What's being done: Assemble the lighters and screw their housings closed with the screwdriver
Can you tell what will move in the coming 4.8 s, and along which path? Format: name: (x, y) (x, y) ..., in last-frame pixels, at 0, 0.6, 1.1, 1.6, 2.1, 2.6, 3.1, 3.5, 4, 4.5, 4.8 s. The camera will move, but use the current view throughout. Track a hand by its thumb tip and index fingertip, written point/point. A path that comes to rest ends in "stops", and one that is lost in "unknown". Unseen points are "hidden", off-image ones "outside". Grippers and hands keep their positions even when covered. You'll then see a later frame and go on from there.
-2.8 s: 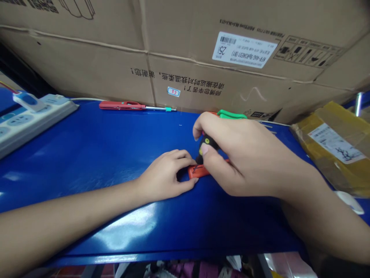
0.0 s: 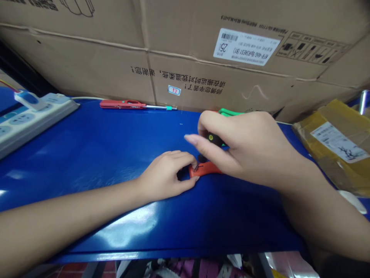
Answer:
orange utility lighter: (209, 168) (209, 168) (209, 168) (209, 168) (208, 168) (207, 169) (215, 169) (218, 169) stops
black and yellow screwdriver: (212, 141) (211, 142) (207, 146) (210, 143) (205, 149) (205, 141) (214, 160) (219, 156) stops
left hand: (195, 176)/(197, 172) (194, 177)/(195, 173) (195, 177)/(195, 173) (195, 177)/(195, 172) (197, 177)/(197, 172) (196, 177)/(195, 173) (197, 179)/(195, 175) (197, 175)/(198, 175) (196, 174)/(193, 173) (201, 171)/(196, 167) (193, 171)/(196, 170)
right hand: (197, 136)/(202, 134) (193, 141)/(201, 135) (200, 137)/(196, 133) (196, 139)/(198, 134) (202, 141)/(191, 132) (198, 140)/(192, 130) (219, 135)/(219, 139) (228, 137)/(225, 139) stops

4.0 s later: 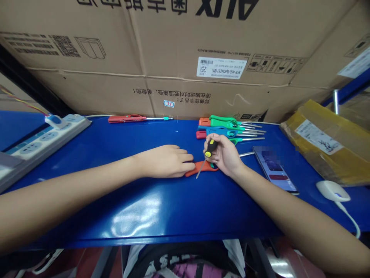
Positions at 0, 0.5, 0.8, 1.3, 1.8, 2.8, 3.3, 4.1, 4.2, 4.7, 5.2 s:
orange utility lighter: (208, 166) (209, 165) (209, 166) (209, 165) (208, 166) (208, 166) (212, 164) (182, 175) (181, 177) (181, 180) (176, 171)
black and yellow screwdriver: (208, 154) (208, 154) (208, 155) (208, 155) (208, 155) (208, 156) (201, 130) (190, 157) stops
left hand: (188, 172)/(187, 172) (193, 169)/(189, 166) (187, 170)/(190, 169) (193, 170)/(187, 170) (179, 129)/(176, 129) (177, 128)/(176, 129) (208, 176)/(206, 162) (179, 182)/(179, 175) (185, 183)/(180, 184) (180, 182)/(175, 190) (177, 174)/(171, 185)
right hand: (212, 138)/(211, 140) (213, 138)/(211, 140) (212, 139)/(211, 141) (212, 139)/(210, 141) (212, 139)/(210, 141) (211, 138)/(210, 140) (215, 132)/(216, 130) (191, 175)/(192, 173) (188, 179)/(191, 179) (201, 175)/(208, 178) (213, 161)/(212, 163)

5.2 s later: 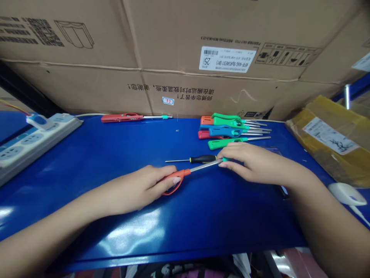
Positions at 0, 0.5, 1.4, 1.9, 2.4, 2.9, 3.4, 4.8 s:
orange utility lighter: (178, 177) (180, 175) (194, 170) (189, 167) (191, 169) (190, 167) (191, 166) (190, 160)
left hand: (180, 181)/(173, 192) (184, 169)/(183, 180) (190, 190)/(192, 170) (194, 181)/(192, 168) (197, 192)/(194, 175) (198, 191)/(192, 172) (192, 203)/(193, 172) (197, 199)/(195, 167)
right hand: (220, 165)/(218, 166) (203, 150)/(199, 163) (209, 146)/(210, 156) (191, 165)/(193, 162) (191, 174)/(189, 165) (187, 180)/(188, 164) (188, 179)/(188, 161) (191, 193)/(186, 154)

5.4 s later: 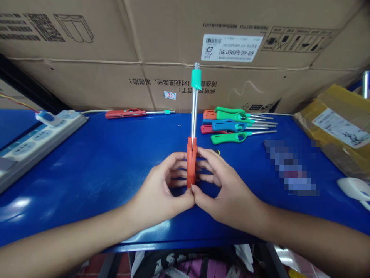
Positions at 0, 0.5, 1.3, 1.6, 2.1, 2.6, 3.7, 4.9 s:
orange utility lighter: (192, 152) (192, 151) (200, 159) (199, 161) (185, 150) (186, 152) (178, 157) (176, 166)
left hand: (197, 193)/(198, 160) (198, 191)/(199, 160) (187, 194)/(201, 160) (187, 196)/(200, 163) (192, 175)/(187, 153) (197, 177)/(188, 153) (188, 157)/(182, 145) (186, 162)/(183, 153)
right hand: (194, 187)/(188, 149) (195, 186)/(188, 149) (199, 172)/(195, 161) (197, 171)/(192, 161) (189, 185)/(188, 157) (193, 186)/(180, 159) (198, 182)/(187, 161) (192, 183)/(180, 166)

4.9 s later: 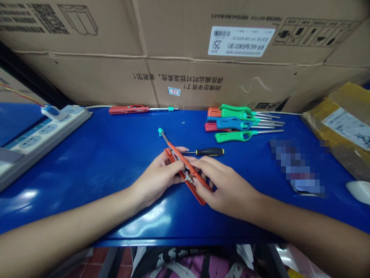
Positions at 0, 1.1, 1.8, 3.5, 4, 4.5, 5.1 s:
orange utility lighter: (182, 164) (161, 157) (140, 113) (131, 114) (131, 114) (134, 111) (133, 116)
black and yellow screwdriver: (199, 152) (199, 152) (199, 152) (199, 152) (199, 152) (199, 152) (195, 168)
left hand: (190, 159)/(187, 150) (176, 131)/(173, 134) (157, 117)/(150, 118) unknown
right hand: (195, 181)/(183, 163) (184, 203)/(174, 167) (192, 189)/(180, 161) (193, 191)/(177, 168) (194, 192)/(178, 170) (204, 167)/(191, 155) (207, 174)/(199, 167)

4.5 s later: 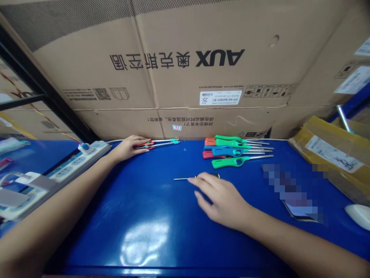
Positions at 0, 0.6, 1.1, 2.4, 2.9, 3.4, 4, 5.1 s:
black and yellow screwdriver: (196, 178) (194, 192) (218, 176) (208, 164) (206, 173) (204, 165) (210, 172) (210, 173)
green utility lighter: (236, 161) (236, 161) (226, 167) (216, 186) (217, 185) (215, 186) (222, 183) (222, 183)
left hand: (149, 150)/(152, 142) (208, 168)/(214, 166) (211, 175)/(215, 175) (210, 198)/(212, 188) (210, 197)/(213, 186) (210, 197)/(211, 187) (210, 197)/(214, 185) (210, 196)/(214, 185)
right hand: (201, 191)/(190, 180) (204, 197)/(197, 191) (223, 153)/(222, 162) (195, 159)/(210, 166) (199, 165)/(196, 161) (199, 165)/(196, 162) (205, 167)/(198, 164) (207, 163)/(198, 155)

